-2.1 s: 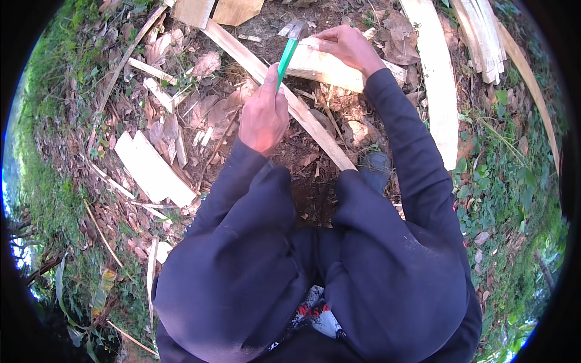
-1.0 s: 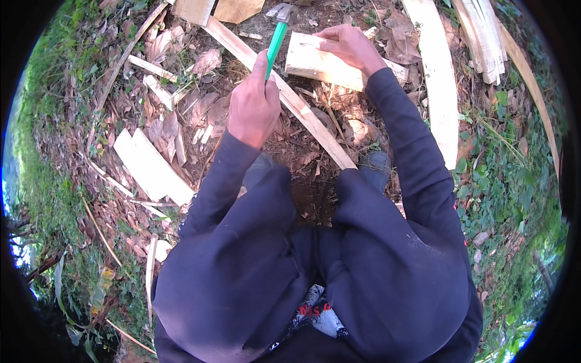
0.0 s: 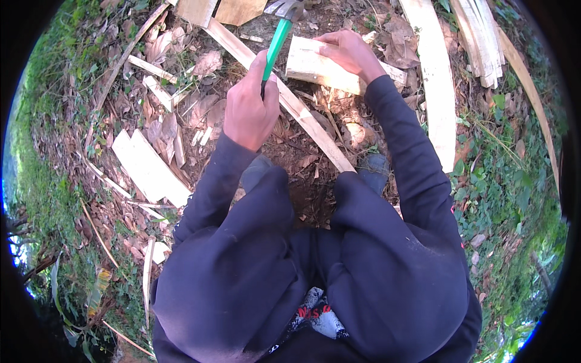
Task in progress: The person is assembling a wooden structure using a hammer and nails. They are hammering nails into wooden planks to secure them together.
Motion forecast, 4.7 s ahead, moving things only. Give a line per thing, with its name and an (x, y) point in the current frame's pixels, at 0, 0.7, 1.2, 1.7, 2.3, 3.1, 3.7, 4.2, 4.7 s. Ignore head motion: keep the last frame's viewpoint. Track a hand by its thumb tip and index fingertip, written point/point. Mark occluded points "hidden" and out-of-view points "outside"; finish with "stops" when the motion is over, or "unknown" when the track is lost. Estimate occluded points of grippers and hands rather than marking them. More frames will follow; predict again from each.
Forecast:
green-handled claw hammer: (277, 44) (225, 107) stops
long narrow wooden strip: (285, 96) (285, 96) (285, 96) (285, 96) (269, 81) (275, 88) (276, 85) (279, 90) (284, 92)
small metal nail: hidden (327, 47) (315, 82) (301, 122) (265, 97) hidden hidden hidden hidden
left hand: (270, 78)/(263, 54) (232, 121)/(220, 113) (190, 138)/(191, 135) (282, 129)/(285, 112) (261, 103)/(261, 98) (278, 94)/(277, 90) (274, 86)/(275, 84) (276, 87)/(274, 86) (281, 89)/(277, 90)
right hand: (319, 51)/(315, 40) (333, 57)/(334, 53) (321, 113)/(324, 101) (308, 127)/(311, 116) (299, 114)/(303, 97) (303, 115)/(301, 99) (305, 113)/(304, 97) stops

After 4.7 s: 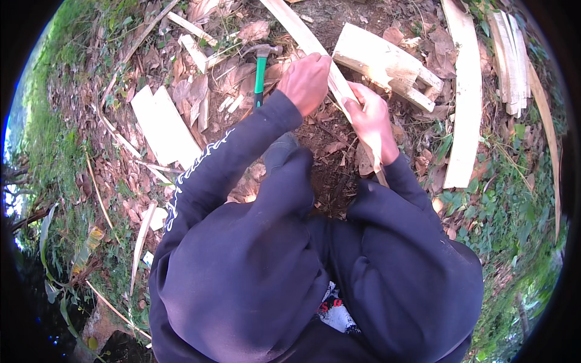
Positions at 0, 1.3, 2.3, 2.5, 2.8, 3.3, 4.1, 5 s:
long narrow wooden strip: (333, 73) (334, 72) (362, 53) (363, 52) (361, 56) (353, 64) (316, 71) (322, 61)
left hand: (328, 71)/(323, 70) (313, 63)/(319, 67) (336, 59)/(333, 54) (346, 51)/(347, 46) (345, 54)/(344, 49) (345, 66)/(339, 59) (325, 70)/(316, 74) (340, 92)/(343, 92)
right hand: (348, 102)/(346, 87) (353, 102)/(348, 87) (374, 90)/(388, 69) (370, 91)/(381, 68) (369, 92)/(377, 71) (361, 97)/(370, 75) (339, 103)/(342, 88) (366, 102)/(363, 97)

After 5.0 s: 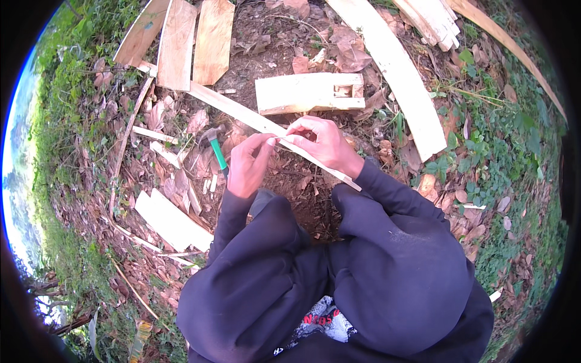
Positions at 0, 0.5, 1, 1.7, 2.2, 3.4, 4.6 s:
green-handled claw hammer: (219, 154) (219, 154) (222, 155) (218, 158) (249, 127) (264, 105) (262, 110)
long narrow wooden strip: (254, 121) (236, 123) stops
left hand: (272, 141)/(276, 139) (243, 160)/(234, 156) (237, 170)/(224, 167) (229, 174)/(228, 172) (250, 154)/(242, 144) (260, 138)/(251, 124) (261, 142)/(252, 126)
right hand: (293, 138)/(291, 134) (300, 92)/(299, 89) (298, 91)/(294, 85) (301, 105)/(296, 90) stops

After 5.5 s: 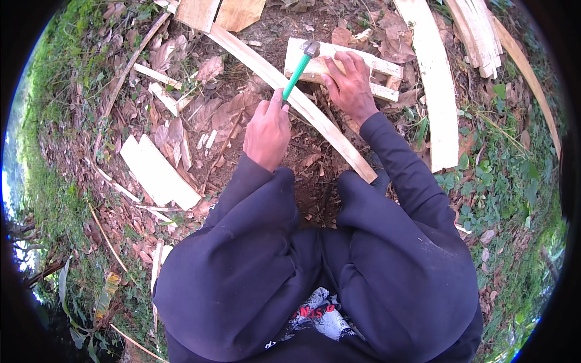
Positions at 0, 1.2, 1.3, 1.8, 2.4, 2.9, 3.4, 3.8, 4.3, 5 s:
green-handled claw hammer: (296, 75) (294, 71) (295, 68) (283, 56) (286, 61) (295, 70) (294, 78) (287, 75) (295, 78) (246, 92)
left hand: (284, 106)/(279, 88) (283, 106)/(278, 86) (286, 105)/(278, 85) (275, 97)/(267, 72) (277, 101)/(269, 76) (282, 106)/(277, 85) (282, 109)/(277, 89) (278, 109)/(273, 88) (284, 112)/(279, 91) (247, 118)/(238, 104)

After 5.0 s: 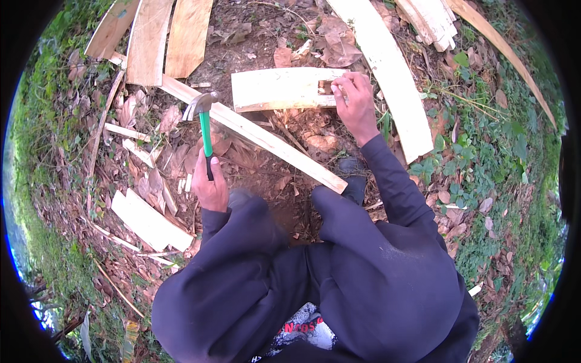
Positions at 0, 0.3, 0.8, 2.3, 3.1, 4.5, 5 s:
green-handled claw hammer: (206, 134) (220, 132) (208, 126) (180, 239) (191, 224) (170, 231) (170, 231)
long narrow wooden strip: (238, 123) (238, 123) (238, 123) (238, 123) (238, 123) (236, 110) (239, 113)
left hand: (213, 159)/(202, 147) (220, 161)/(210, 150) (212, 164)/(203, 152) (208, 247)/(203, 242) (211, 239)/(202, 236) (236, 130)/(234, 125) (245, 127)/(245, 122)
right hand: (333, 90)/(333, 86) (326, 94)/(331, 90) (329, 91)/(333, 87) (349, 80)/(346, 77) (377, 115)/(382, 112) (290, 147)/(289, 132) (291, 145)/(289, 135)

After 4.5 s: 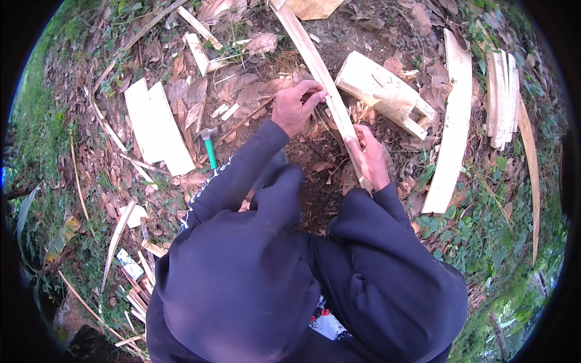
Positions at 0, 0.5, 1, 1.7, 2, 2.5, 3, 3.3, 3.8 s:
long narrow wooden strip: (323, 78) (328, 83) (328, 82) (334, 85) (340, 78) (363, 53) (362, 51) (360, 49) (365, 56)
left hand: (322, 94)/(321, 89) (330, 99)/(334, 94) (326, 105)/(336, 98) (336, 93)/(335, 89) (340, 84)/(338, 78) (368, 67)/(368, 61) (374, 71)/(378, 66) (372, 73)/(379, 67) (298, 67)/(299, 57)
right hand: (349, 140)/(353, 127) (351, 139)/(352, 129) (354, 140)/(353, 130) (359, 140)/(356, 131) (360, 137)/(372, 120) (394, 116)/(405, 100) (382, 88)/(389, 78) (379, 80)/(385, 73) (373, 76)/(378, 79)

